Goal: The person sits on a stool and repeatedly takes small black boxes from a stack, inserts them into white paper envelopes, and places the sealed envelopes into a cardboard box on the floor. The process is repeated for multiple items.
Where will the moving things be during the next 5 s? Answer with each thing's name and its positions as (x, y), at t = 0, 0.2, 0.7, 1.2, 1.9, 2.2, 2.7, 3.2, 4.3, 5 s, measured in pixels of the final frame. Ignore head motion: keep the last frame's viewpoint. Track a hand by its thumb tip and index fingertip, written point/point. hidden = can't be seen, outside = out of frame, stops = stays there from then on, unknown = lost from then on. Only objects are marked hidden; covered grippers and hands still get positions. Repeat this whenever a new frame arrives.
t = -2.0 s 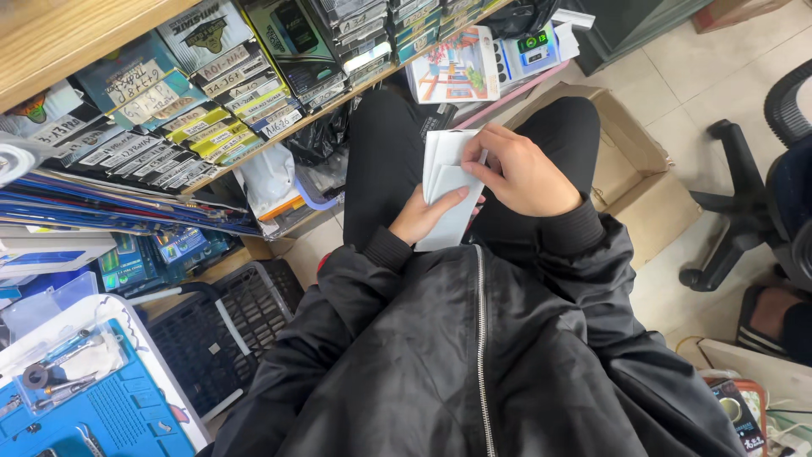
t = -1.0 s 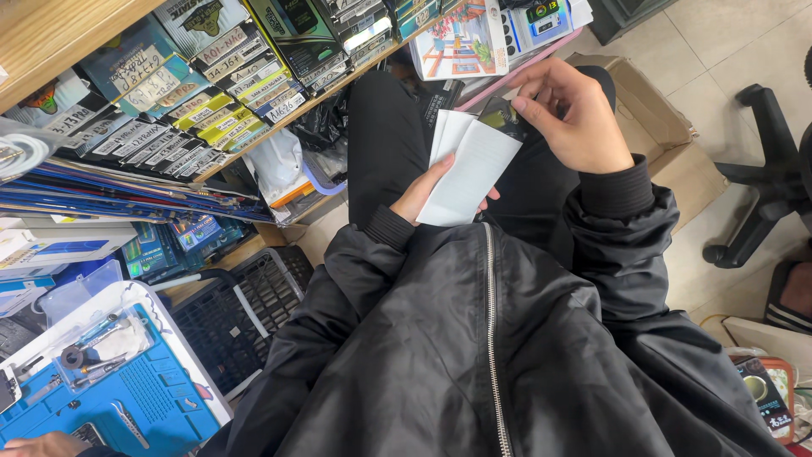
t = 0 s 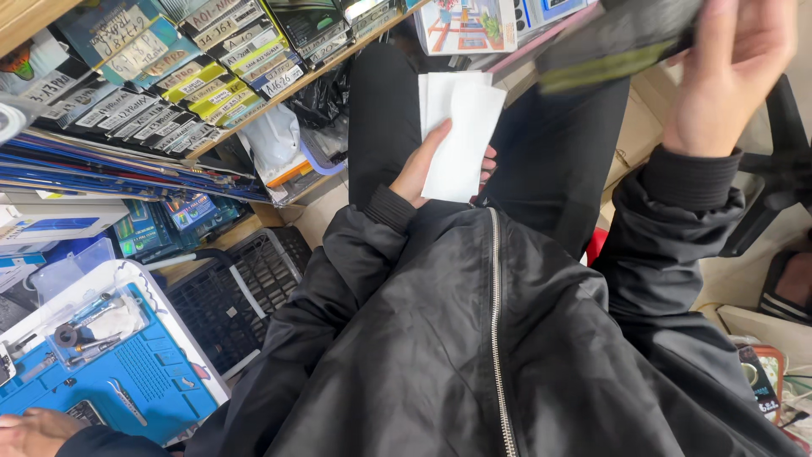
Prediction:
stack of white paper envelopes: (447, 129) (444, 131) (438, 118) (439, 121) (408, 112) (434, 117) (420, 113) (426, 112) (420, 113) (442, 123)
white paper envelope: (463, 142) (455, 144) (448, 150) (449, 149) (430, 141) (447, 147) (440, 145) (442, 145) (439, 144) (449, 149)
black PT100D screen protector: (619, 41) (511, 99) (476, 125) (472, 125) (441, 104) (467, 122) (455, 114) (462, 117) (457, 113) (470, 128)
left hand: (448, 120)/(492, 155) (438, 113)/(489, 145) (445, 115)/(495, 138) (447, 115)/(487, 127) (413, 96)/(457, 105) (437, 114)/(469, 124) (432, 102)/(471, 112) (434, 107)/(475, 120) (428, 101)/(474, 108) (452, 120)/(480, 124)
right hand: outside (549, 53)/(555, 34) (497, 76)/(500, 68) (473, 108)/(478, 56) (437, 189)/(426, 161) (461, 151)/(464, 114) (453, 162)/(450, 129) (477, 131)/(481, 103) (467, 145)/(471, 111) (475, 136)/(472, 87)

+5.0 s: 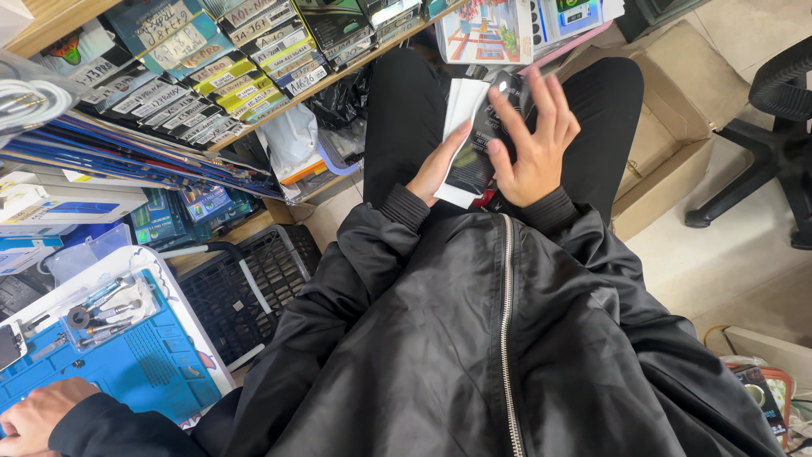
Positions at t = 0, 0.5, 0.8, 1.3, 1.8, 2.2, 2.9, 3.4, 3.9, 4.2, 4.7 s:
stack of white paper envelopes: (459, 127) (464, 130) (450, 120) (425, 106) (443, 112) (424, 104) (424, 108) (454, 117) (441, 119) (443, 111) (458, 117)
white paper envelope: (464, 152) (468, 153) (459, 147) (444, 134) (456, 143) (450, 133) (449, 134) (465, 151) (470, 142) (479, 144) (491, 156)
black PT100D screen protector: (487, 132) (493, 139) (480, 125) (457, 104) (474, 119) (458, 107) (459, 108) (488, 131) (506, 126) (573, 86) (586, 69)
left hand: (470, 124)/(496, 130) (474, 127)/(501, 141) (456, 114)/(479, 121) (430, 100)/(464, 108) (455, 108)/(487, 121) (433, 98)/(472, 108) (433, 99)/(475, 107) (463, 114)/(499, 135) (473, 129)/(463, 122) (480, 137)/(457, 110) (487, 152)/(479, 123)
right hand: (492, 139)/(492, 93) (505, 128)/(507, 85) (470, 154)/(462, 114) (458, 163)/(446, 143) (497, 132)/(489, 94) (493, 146)/(471, 119) (498, 154)/(473, 148) (510, 114)/(511, 109) (528, 108)/(530, 105) (607, 84)/(606, 87) (613, 82)/(615, 77)

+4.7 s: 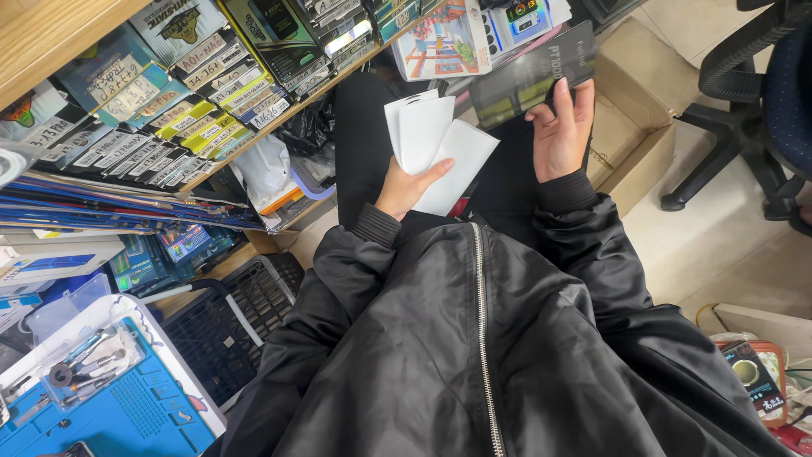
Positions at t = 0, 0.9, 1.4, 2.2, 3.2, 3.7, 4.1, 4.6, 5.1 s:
stack of white paper envelopes: (419, 133) (410, 130) (410, 130) (409, 130) (409, 145) (417, 145) (410, 154) (419, 149) (429, 159)
white paper envelope: (455, 168) (453, 164) (452, 163) (457, 150) (509, 104) (598, 138) (567, 172) (568, 154) hidden
black PT100D screen protector: (533, 76) (494, 96) (478, 109) hidden hidden hidden hidden hidden hidden
left hand: (451, 164)/(441, 137) (444, 155)/(433, 128) (444, 153)/(434, 127) (418, 124)/(407, 132) (422, 141)/(435, 145) (428, 139)/(437, 145) (422, 146)/(426, 155) (431, 145)/(435, 152) (446, 156)/(436, 146)
right hand: (560, 85)/(561, 80) (508, 106)/(519, 112) (493, 116)/(489, 95) (474, 132)/(477, 117) (523, 83)/(521, 62) (616, 124)/(616, 124) (575, 166)/(576, 168) (577, 162)/(589, 161) (635, 22)/(631, 22)

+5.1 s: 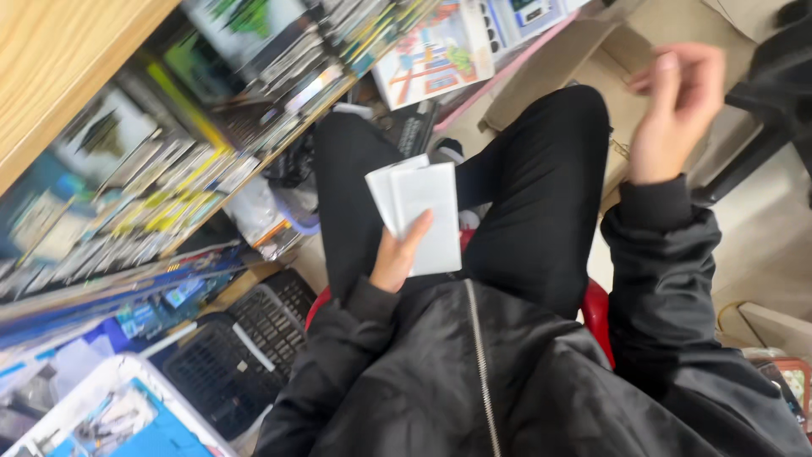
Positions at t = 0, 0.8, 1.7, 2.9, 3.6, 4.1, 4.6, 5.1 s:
stack of white paper envelopes: (419, 213) (415, 229) (429, 219) (442, 236) (419, 228) (416, 233) (404, 231) (407, 232)
black PT100D screen protector: hidden hidden hidden (519, 145) (456, 189) (440, 222) (425, 214) (433, 214)
left hand: (437, 214)/(426, 194) (403, 211)/(446, 219) (425, 214)/(453, 216) (432, 224)/(467, 242) (416, 219)/(452, 229) (414, 216)/(455, 235) (399, 212)/(438, 219) (403, 213)/(443, 226)
right hand: (668, 54)/(662, 51) (435, 201)/(441, 183) (458, 184)/(464, 181) (568, 126)/(569, 124) (491, 157)/(492, 155) (452, 214)/(469, 163) (416, 251)/(410, 196) (451, 210)/(446, 177)

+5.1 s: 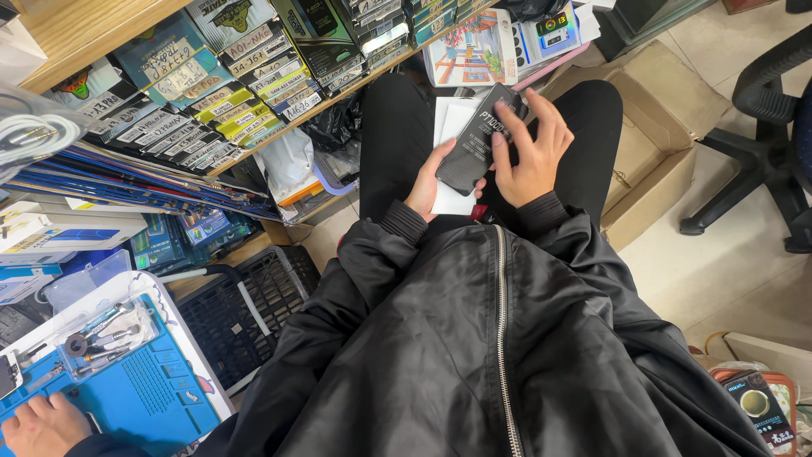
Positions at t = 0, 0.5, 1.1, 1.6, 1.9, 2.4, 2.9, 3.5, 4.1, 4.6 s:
stack of white paper envelopes: (455, 156) (453, 155) (452, 152) (454, 155) (456, 153) (461, 157) (435, 148) stops
black PT100D screen protector: (481, 140) (478, 138) (476, 136) (477, 138) (480, 139) (485, 143) (459, 127) stops
left hand: (456, 135)/(486, 154) (454, 136)/(485, 153) (450, 134)/(484, 153) (454, 137)/(485, 153) (454, 136)/(485, 154) (460, 142)/(490, 163) (439, 129)/(467, 136) (433, 130)/(467, 138) (429, 128)/(462, 130) (430, 127)/(460, 131)
right hand: (498, 135)/(498, 106) (495, 136)/(497, 109) (497, 133)/(498, 104) (506, 129)/(510, 92) (489, 137)/(492, 100) (500, 131)/(504, 92) (449, 178)/(440, 146) (476, 155)/(463, 120) (464, 170)/(451, 132) (471, 167)/(458, 130)

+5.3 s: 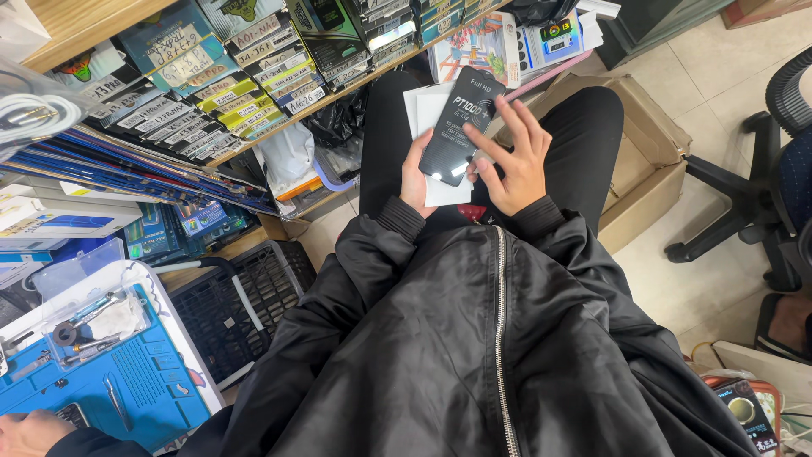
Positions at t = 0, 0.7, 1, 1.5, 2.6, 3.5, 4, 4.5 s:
stack of white paper envelopes: (436, 145) (457, 154) (460, 156) (460, 157) (431, 144) (454, 150) (462, 154) (465, 155)
black PT100D screen protector: (461, 127) (477, 144) (485, 147) (484, 146) (457, 126) (531, 115) (567, 86) (557, 90)
left hand: (431, 129)/(466, 132) (454, 140)/(489, 158) (460, 144)/(487, 167) (460, 144)/(488, 167) (431, 124)/(458, 130) (459, 139)/(479, 145) (477, 162)/(472, 149) (478, 163)/(471, 151)
right hand: (480, 156)/(465, 129) (510, 140)/(519, 95) (502, 144)/(513, 96) (493, 143)/(501, 101) (446, 198)/(434, 177) (564, 109)/(563, 121) (598, 103)/(594, 108) (588, 104)/(585, 107)

